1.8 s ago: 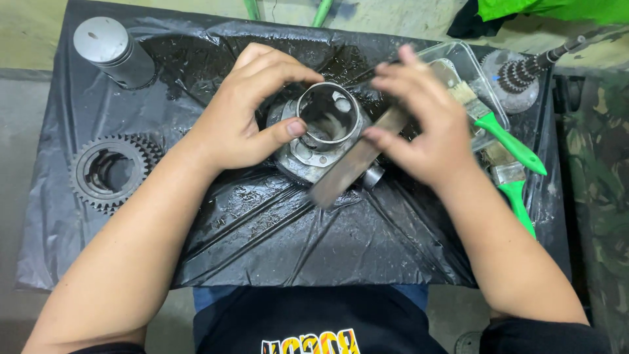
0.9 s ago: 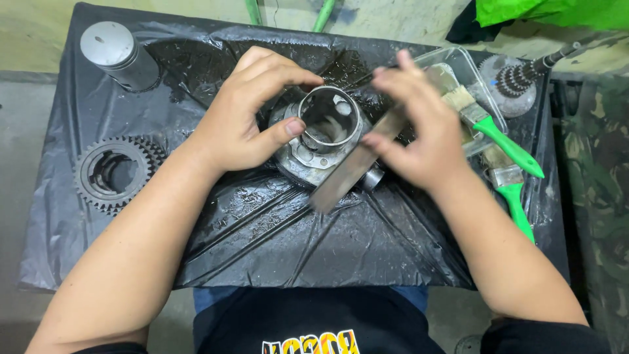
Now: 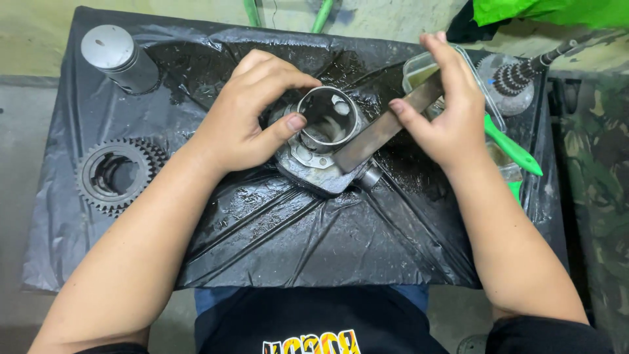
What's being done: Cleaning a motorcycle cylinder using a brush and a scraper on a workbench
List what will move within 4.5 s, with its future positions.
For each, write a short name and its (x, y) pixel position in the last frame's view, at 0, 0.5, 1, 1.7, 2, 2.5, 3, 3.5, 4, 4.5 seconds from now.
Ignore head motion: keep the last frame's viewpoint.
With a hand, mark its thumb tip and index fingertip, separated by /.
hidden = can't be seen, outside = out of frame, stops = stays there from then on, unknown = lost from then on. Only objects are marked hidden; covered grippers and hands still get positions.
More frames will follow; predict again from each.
flat metal scraper bar: (401, 116) (393, 124) (375, 144) (403, 118) (365, 162) (375, 152) (390, 134) (403, 122) (404, 118) (395, 123)
right hand: (394, 98)/(424, 40) (385, 112)/(406, 53) (366, 134)/(383, 67) (395, 102)/(419, 45) (354, 153)/(364, 87) (365, 148)/(378, 78) (381, 128)/(395, 62) (396, 110)/(413, 53) (397, 106)/(414, 57) (388, 115)/(400, 61)

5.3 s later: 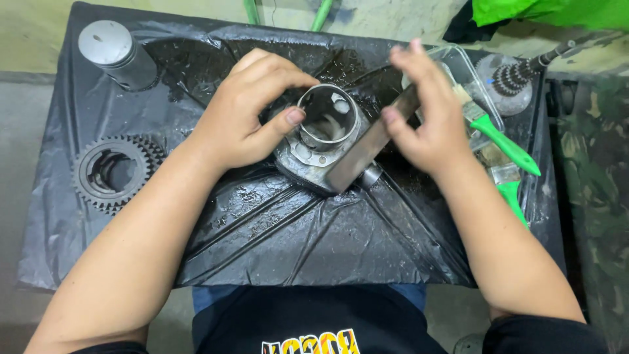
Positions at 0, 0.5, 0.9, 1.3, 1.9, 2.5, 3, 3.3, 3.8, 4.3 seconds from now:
flat metal scraper bar: (385, 129) (403, 111) (390, 125) (366, 148) (371, 141) (365, 146) (361, 153) (400, 116) (397, 119) (377, 140)
left hand: (301, 112)/(316, 86) (300, 112)/(315, 86) (282, 109)/(311, 86) (275, 100)/(302, 94) (292, 112)/(327, 79) (285, 79)/(295, 56) (296, 75)/(294, 75) (281, 65)/(285, 82) (295, 74)/(294, 64) (289, 72)/(292, 61)
right hand: (386, 109)/(392, 60) (399, 95)/(432, 32) (387, 111)/(409, 46) (363, 129)/(377, 70) (361, 130)/(373, 74) (356, 137)/(369, 77) (355, 140)/(363, 86) (397, 99)/(423, 43) (394, 104)/(415, 47) (370, 131)/(380, 70)

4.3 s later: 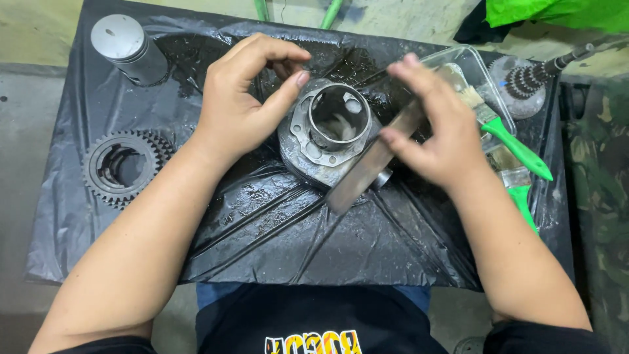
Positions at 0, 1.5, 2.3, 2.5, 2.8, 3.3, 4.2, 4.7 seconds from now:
flat metal scraper bar: (389, 142) (376, 154) (412, 119) (381, 144) (410, 120) (394, 136) (377, 149) (390, 136)
left hand: (303, 71)/(307, 60) (331, 151)/(348, 69) (338, 157)/(357, 83) (338, 159)/(357, 84) (341, 164)/(351, 90) (329, 158)/(350, 80) (314, 141)/(337, 70) (322, 151)/(339, 76)
right hand: (383, 132)/(395, 70) (369, 140)/(377, 82) (410, 100)/(437, 44) (377, 131)/(391, 74) (407, 101)/(434, 48) (387, 127)/(405, 67) (367, 139)/(386, 81) (382, 122)/(399, 71)

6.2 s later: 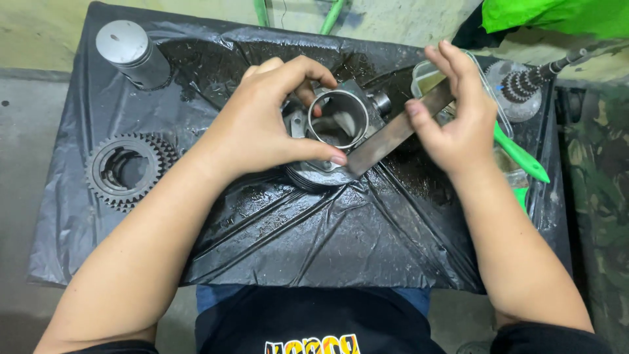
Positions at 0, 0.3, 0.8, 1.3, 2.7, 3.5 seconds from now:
flat metal scraper bar: (411, 120) (386, 142) (378, 154) (379, 153) (411, 118) (383, 148)
right hand: (411, 101)/(444, 47) (383, 123)/(425, 60) (374, 136)/(403, 75) (376, 133)/(393, 79) (414, 96)/(423, 57) (380, 132)/(387, 84)

